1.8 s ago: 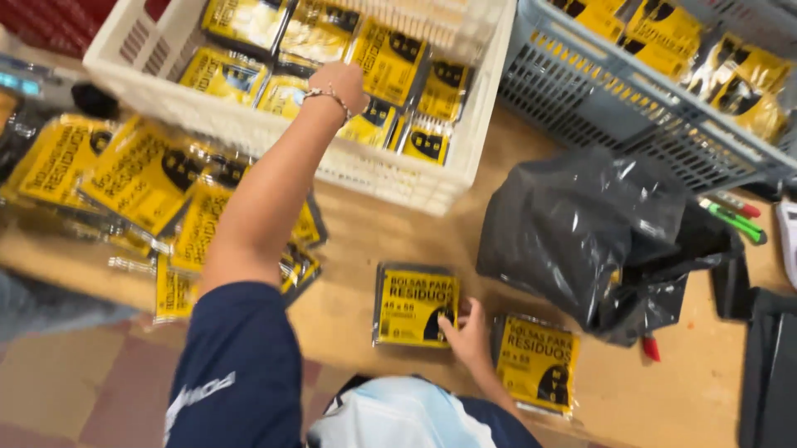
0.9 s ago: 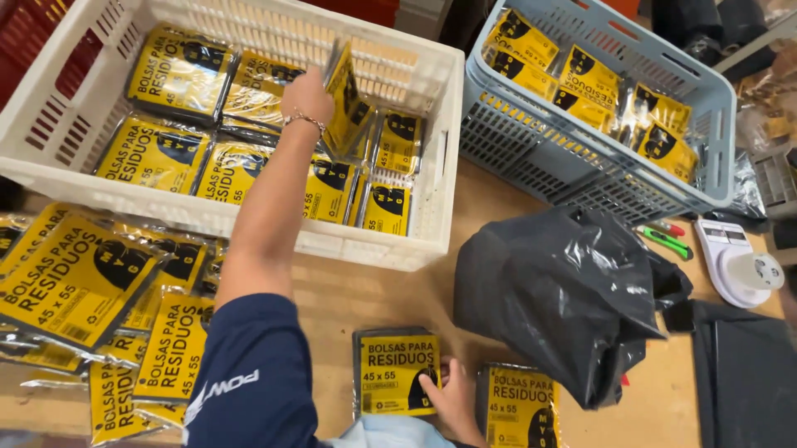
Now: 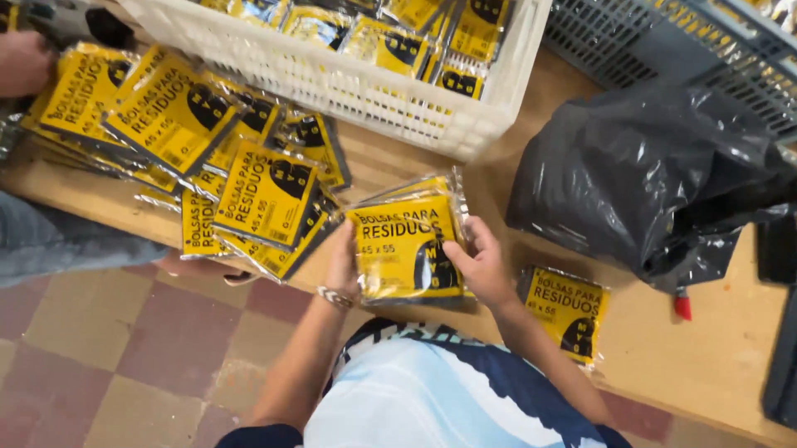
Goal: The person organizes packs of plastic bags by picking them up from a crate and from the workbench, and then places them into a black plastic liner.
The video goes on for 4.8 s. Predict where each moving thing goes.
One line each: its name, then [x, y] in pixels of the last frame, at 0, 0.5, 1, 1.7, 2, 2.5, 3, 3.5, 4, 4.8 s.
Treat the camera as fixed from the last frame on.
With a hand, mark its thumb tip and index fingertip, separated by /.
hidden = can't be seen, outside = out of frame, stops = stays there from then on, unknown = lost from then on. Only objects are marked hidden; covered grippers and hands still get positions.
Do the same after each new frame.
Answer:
small stack of yellow bag packs: hidden hidden hidden [444, 272] [468, 287] [499, 300] stops
yellow bag pack: [405, 253] [410, 262] [402, 248] [403, 223] [405, 235] [457, 284] [553, 322] [565, 316] [596, 324] [588, 324]
yellow bag pack: [408, 212] [439, 227] [403, 200] [397, 182] [401, 195] stops
left hand: [363, 217]/[379, 217] [394, 241]/[400, 233] [372, 233]/[373, 223] [379, 214]/[367, 206] [380, 227]/[375, 216] [437, 269]/[426, 243] [515, 324]/[504, 310] [526, 320]/[513, 299] [558, 320]/[538, 304] [560, 318]/[543, 301]
right hand: [439, 247]/[446, 220] [453, 253]/[466, 222] [441, 221]/[432, 216] [461, 263]/[471, 259] [479, 290]/[489, 284] [490, 303]/[500, 285] [588, 333]/[594, 335] [591, 331]/[603, 318] [614, 338]/[620, 339] [615, 336]/[629, 326]

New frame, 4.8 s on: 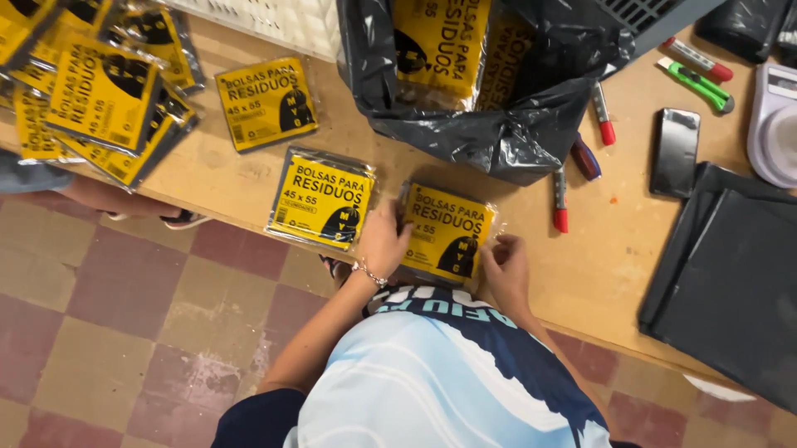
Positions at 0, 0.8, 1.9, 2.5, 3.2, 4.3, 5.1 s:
small stack of yellow bag packs: [321, 199] [321, 199] [321, 199] [321, 199] [301, 194] hidden hidden
yellow bag pack: [446, 233] [461, 242] [452, 231] [457, 233] [445, 233] hidden hidden
left hand: [414, 225]/[399, 209] [430, 244]/[418, 230] [416, 236]/[403, 217] [421, 236]/[405, 219] [347, 197]/[321, 176] [286, 131]/[259, 127] [392, 220]/[386, 214]
right hand: [479, 248]/[498, 239] [478, 253]/[482, 250] [465, 250]/[474, 252] [469, 252]/[480, 245] [476, 244]/[499, 235] [471, 244]/[483, 240] [459, 236]/[477, 219]

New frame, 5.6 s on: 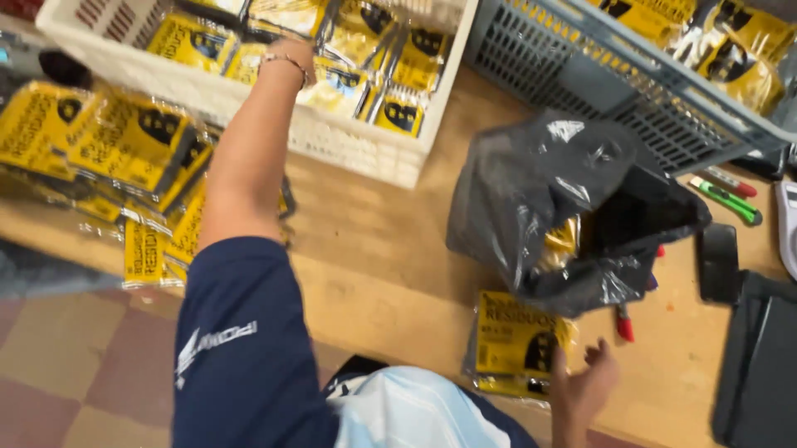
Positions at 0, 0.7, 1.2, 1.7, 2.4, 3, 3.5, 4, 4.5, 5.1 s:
stack of yellow bag packs: [517, 346] [511, 345] [528, 344] [528, 344] [531, 352] [528, 349] [533, 355] [544, 350] [532, 358] [532, 359]
yellow bag pack: hidden [334, 41] [453, 350] [538, 359] [530, 349] [529, 346] hidden hidden hidden hidden
left hand: [302, 74]/[302, 60] [310, 16]/outside [420, 332]/[416, 338] [502, 343]/[485, 322] [500, 316]/[499, 297] [515, 336]/[496, 314] [501, 361]/[503, 315] [507, 367]/[513, 294] [539, 387]/[513, 324] [538, 369]/[514, 324]
right hand: [561, 349]/[604, 341] [533, 351]/[546, 343] [483, 411]/[494, 338] [580, 350]/[576, 350] [555, 315]/[552, 296] [546, 338]/[554, 340] [542, 379]/[559, 351] [555, 391]/[579, 350] [537, 390]/[564, 356] [539, 379]/[554, 351]

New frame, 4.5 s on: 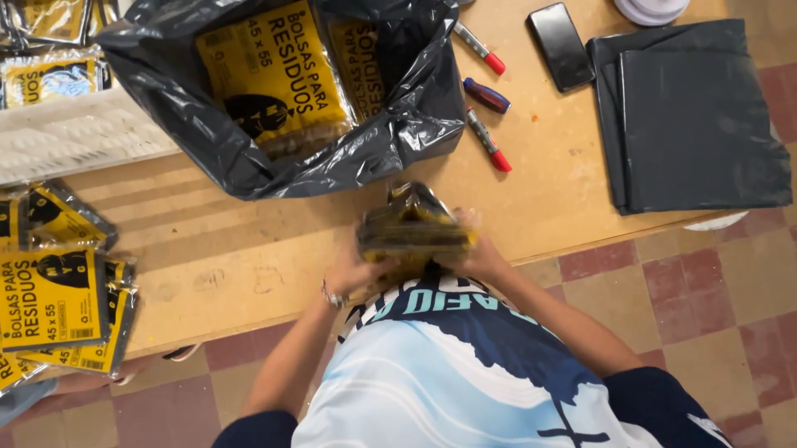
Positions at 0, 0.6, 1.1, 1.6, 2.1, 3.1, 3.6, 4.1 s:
black plastic liner: [289, 87] [289, 87] [289, 87] [289, 87] [289, 87] [341, 37] [372, 28] [378, 10]
stack of yellow bag packs: [415, 236] [412, 238] [425, 221] [423, 219] [470, 252] [405, 40] [418, 48] [389, 28]
left hand: [424, 259]/[387, 215] [410, 245]/[384, 215] [421, 199]/[393, 186] [404, 234]/[385, 250] [448, 276]/[420, 259] [435, 152]/[416, 160] [499, 148]/[485, 144] [423, 22]/outside
right hand: [432, 261]/[444, 217] [425, 252]/[433, 218] [463, 229]/[471, 223] [421, 208]/[425, 191] [491, 257]/[462, 246] [403, 34]/[410, 31] [450, 14]/outside outside

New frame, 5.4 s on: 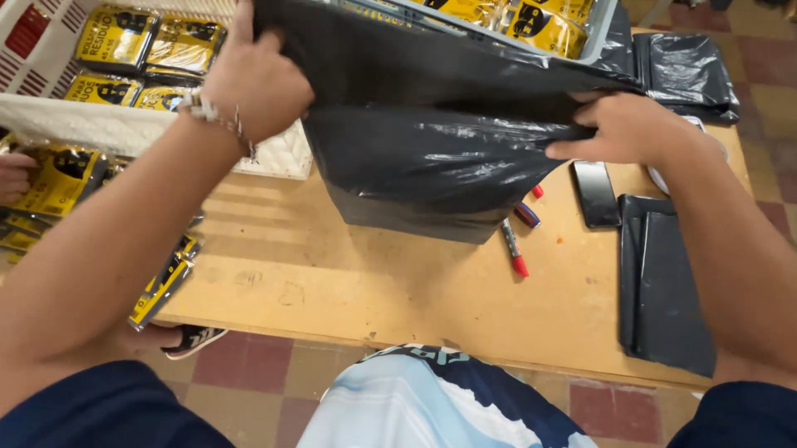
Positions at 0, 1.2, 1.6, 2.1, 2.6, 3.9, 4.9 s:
black plastic liner: [430, 124] [392, 133] [390, 130] [422, 156] [420, 141] [462, 193] [462, 193]
thick bundle of yellow bag packs: hidden hidden hidden [200, 37] [200, 37] [179, 38] [244, 49]
left hand: [297, 103]/[288, 103] [302, 108]/[302, 141] [291, 112]/[308, 127] [321, 112]/[333, 121] [339, 126]/[322, 100] outside outside
right hand: [552, 151]/[576, 127] [390, 135]/[388, 128] [394, 129]/[386, 116] [545, 171]/[564, 155] [562, 136]/[562, 90] [184, 32]/[214, 41] [246, 54]/[294, 54]

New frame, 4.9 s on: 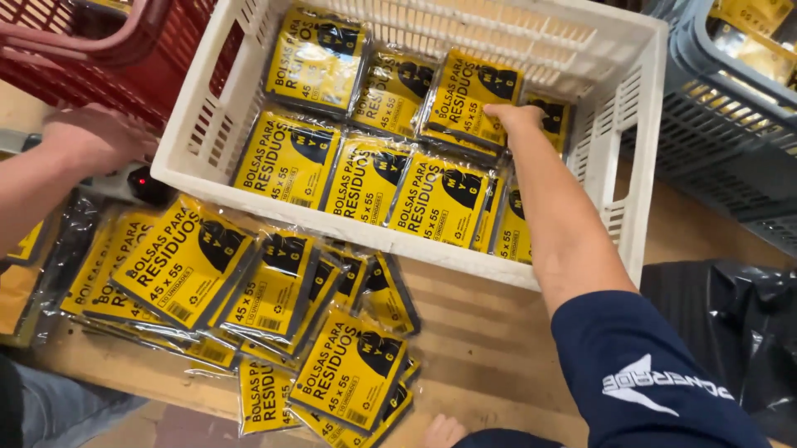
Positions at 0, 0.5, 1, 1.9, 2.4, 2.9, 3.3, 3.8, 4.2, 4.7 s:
black plastic liner: [722, 348] [722, 348] [722, 348] [722, 348] [722, 348] [722, 348] [722, 348] [722, 348] [708, 304] [669, 309]
thick bundle of yellow bag packs: [473, 100] [458, 98] [427, 80] [428, 98] [463, 88] [541, 202] [492, 368] [581, 421] stops
left hand: [146, 168]/[137, 120] [52, 138]/[107, 131] [37, 154]/[59, 115] [427, 100]/[382, 86] [486, 89]/[433, 93] [538, 300]/[482, 174] [478, 408]/[466, 382] [694, 445]/[723, 422] outside outside
right hand: [484, 112]/[540, 117] [475, 107]/[480, 114] [440, 86]/[462, 97] [480, 113]/[501, 105] [469, 87]/[465, 94] [566, 269]/[530, 247] [518, 393]/[509, 375] outside outside outside

